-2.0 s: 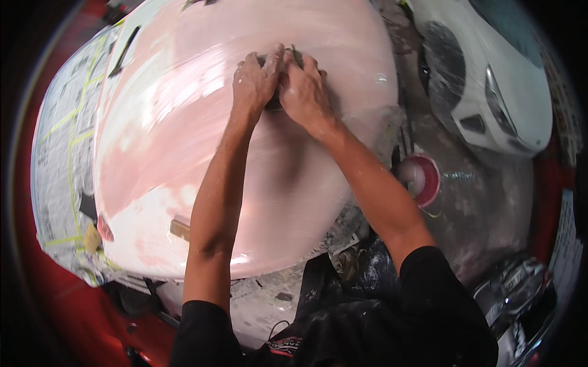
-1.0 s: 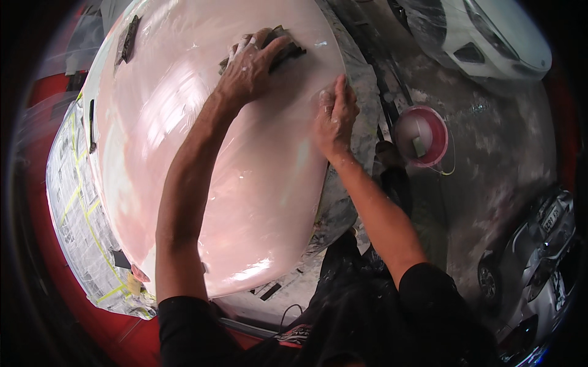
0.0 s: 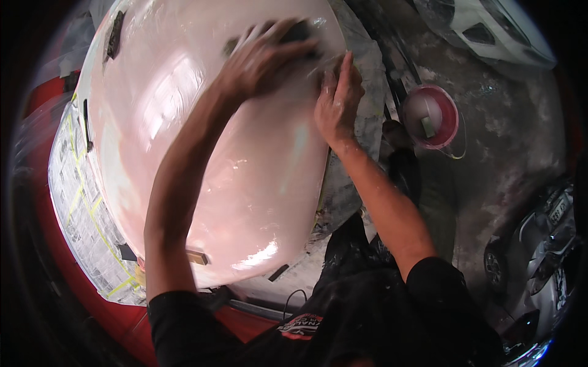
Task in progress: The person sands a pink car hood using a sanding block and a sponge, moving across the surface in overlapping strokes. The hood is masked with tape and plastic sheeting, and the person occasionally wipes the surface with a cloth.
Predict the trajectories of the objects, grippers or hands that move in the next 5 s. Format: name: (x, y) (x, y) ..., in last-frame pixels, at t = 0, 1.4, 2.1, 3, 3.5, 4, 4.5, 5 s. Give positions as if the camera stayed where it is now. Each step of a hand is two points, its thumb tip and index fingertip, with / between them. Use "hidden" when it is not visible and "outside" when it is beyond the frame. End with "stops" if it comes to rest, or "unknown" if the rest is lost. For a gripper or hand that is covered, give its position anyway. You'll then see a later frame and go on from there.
sanding block wrapped in dark sandpaper: (271, 42) (243, 93) (265, 16) outside outside (218, 1) (194, 10) outside
left hand: (290, 63)/(309, 44) (263, 103)/(277, 80) (303, 29)/(310, 13) outside outside (244, 8)/outside (224, 2)/outside outside
right hand: (320, 78)/(348, 55) (327, 75)/(355, 55) (320, 81)/(345, 59) (322, 85)/(345, 62) (322, 85)/(342, 63) (327, 84)/(349, 61) stops

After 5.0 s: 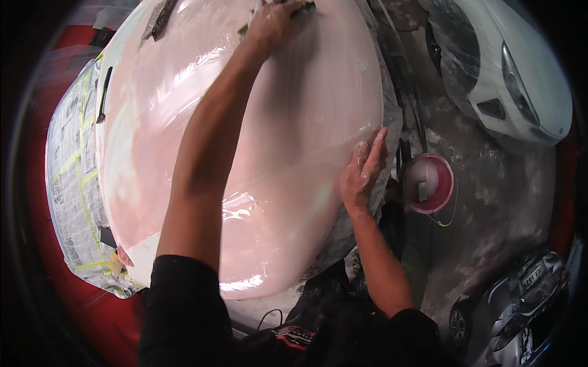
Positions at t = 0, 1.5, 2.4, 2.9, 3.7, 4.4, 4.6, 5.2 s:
sanding block wrapped in dark sandpaper: (277, 17) (339, 86) (333, 56) (348, 50) (348, 66) (334, 39) (360, 109) (368, 80)
left hand: (303, 30)/(308, 16) (354, 103)/(367, 88) (367, 64)/(371, 52) (377, 74)/(377, 68) (387, 92)/(387, 81) (369, 60)/(371, 52) (381, 112)/(392, 103) (378, 90)/(375, 63)
right hand: (360, 145)/(383, 130) (359, 144)/(387, 130) (363, 142)/(381, 125) (397, 178)/(420, 163) (412, 188)/(435, 172) (415, 198)/(436, 181) (420, 196)/(440, 179) (384, 87)/(383, 83)

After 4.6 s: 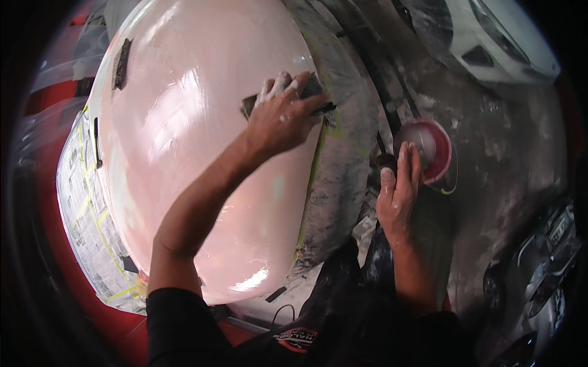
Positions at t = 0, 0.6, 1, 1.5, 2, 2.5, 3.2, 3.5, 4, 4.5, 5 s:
sanding block wrapped in dark sandpaper: (288, 101) (285, 70) (297, 119) (269, 22) (290, 76) (261, 76) (225, 31) (224, 76) (242, 132) (240, 148) (216, 141)
left hand: (311, 95)/(320, 81) (295, 76)/(283, 51) (212, 69)/(196, 54) (209, 74)/(193, 58) (209, 72)/(193, 56) (202, 71)/(191, 60) (202, 69)/(191, 57) (159, 119)/(142, 114) (160, 119)/(140, 116) unknown
right hand: (382, 169)/(402, 144) (300, 70)/(307, 64) (299, 139)/(296, 102) (267, 35)/(266, 11) (295, 96)/(280, 72) (273, 92)/(250, 74) (239, 55)/(228, 36) (240, 91)/(222, 74) (254, 139)/(230, 121) (250, 150)/(225, 137) (228, 142)/(204, 133)

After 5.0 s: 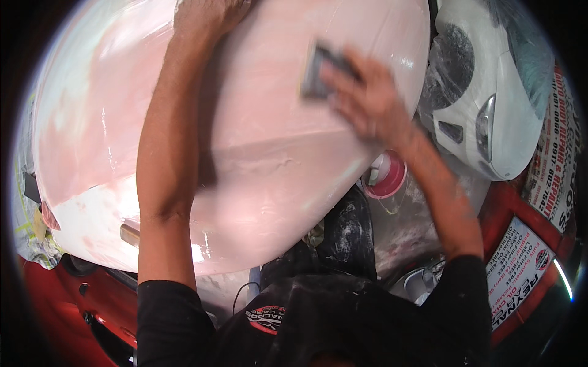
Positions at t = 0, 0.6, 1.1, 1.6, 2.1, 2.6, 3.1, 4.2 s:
sanding block wrapped in dark sandpaper: (328, 73) (375, 100) (324, 99) (304, 110) (319, 105) (255, 113) (262, 114) (415, 114)
left hand: outside (178, 63)/(160, 30) (101, 166)/(83, 143) (105, 156)/(89, 137) (96, 162)/(86, 140) (87, 164)/(86, 139) (92, 149)/(97, 125) (97, 146)/(98, 119)
right hand: (337, 85)/(326, 54) (369, 119)/(356, 98) (333, 122)/(305, 108) (312, 131)/(278, 122) (321, 131)/(293, 111) (266, 136)/(239, 116) (266, 139)/(257, 111) (388, 117)/(409, 108)

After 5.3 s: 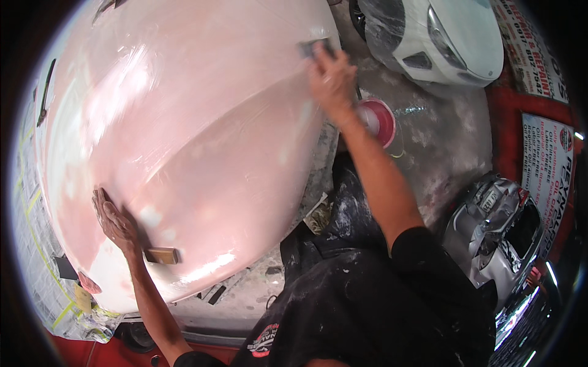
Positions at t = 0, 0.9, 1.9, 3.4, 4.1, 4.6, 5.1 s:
sanding block wrapped in dark sandpaper: (318, 50) (290, 19) outside (126, 60) (109, 56) (120, 69) (156, 102)
left hand: (107, 201)/(101, 186) (109, 201)/(102, 188) (105, 110)/(79, 130) (93, 116)/(73, 124) stops
right hand: (310, 64)/(319, 47) (290, 34)/(289, 17) (251, 2)/outside (140, 67)/(121, 63) (121, 57)/(107, 55) (129, 69)/(112, 66) (162, 101)/(140, 94)

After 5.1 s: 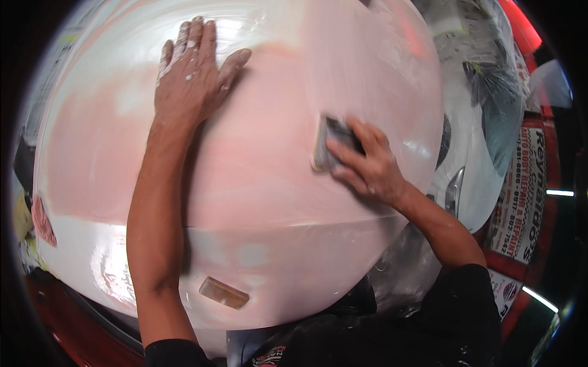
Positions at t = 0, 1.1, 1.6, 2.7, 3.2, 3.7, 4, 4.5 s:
sanding block wrapped in dark sandpaper: (336, 144) (366, 166) (390, 173) (436, 130) (436, 109) (445, 108) (420, 157) (421, 158)
right hand: (338, 148)/(332, 118) (363, 175)/(362, 148) (383, 181)/(387, 159) (426, 139)/(432, 125) (436, 121)/(442, 111) (441, 113)/(445, 105) (417, 156)/(425, 142) (415, 163)/(423, 147)

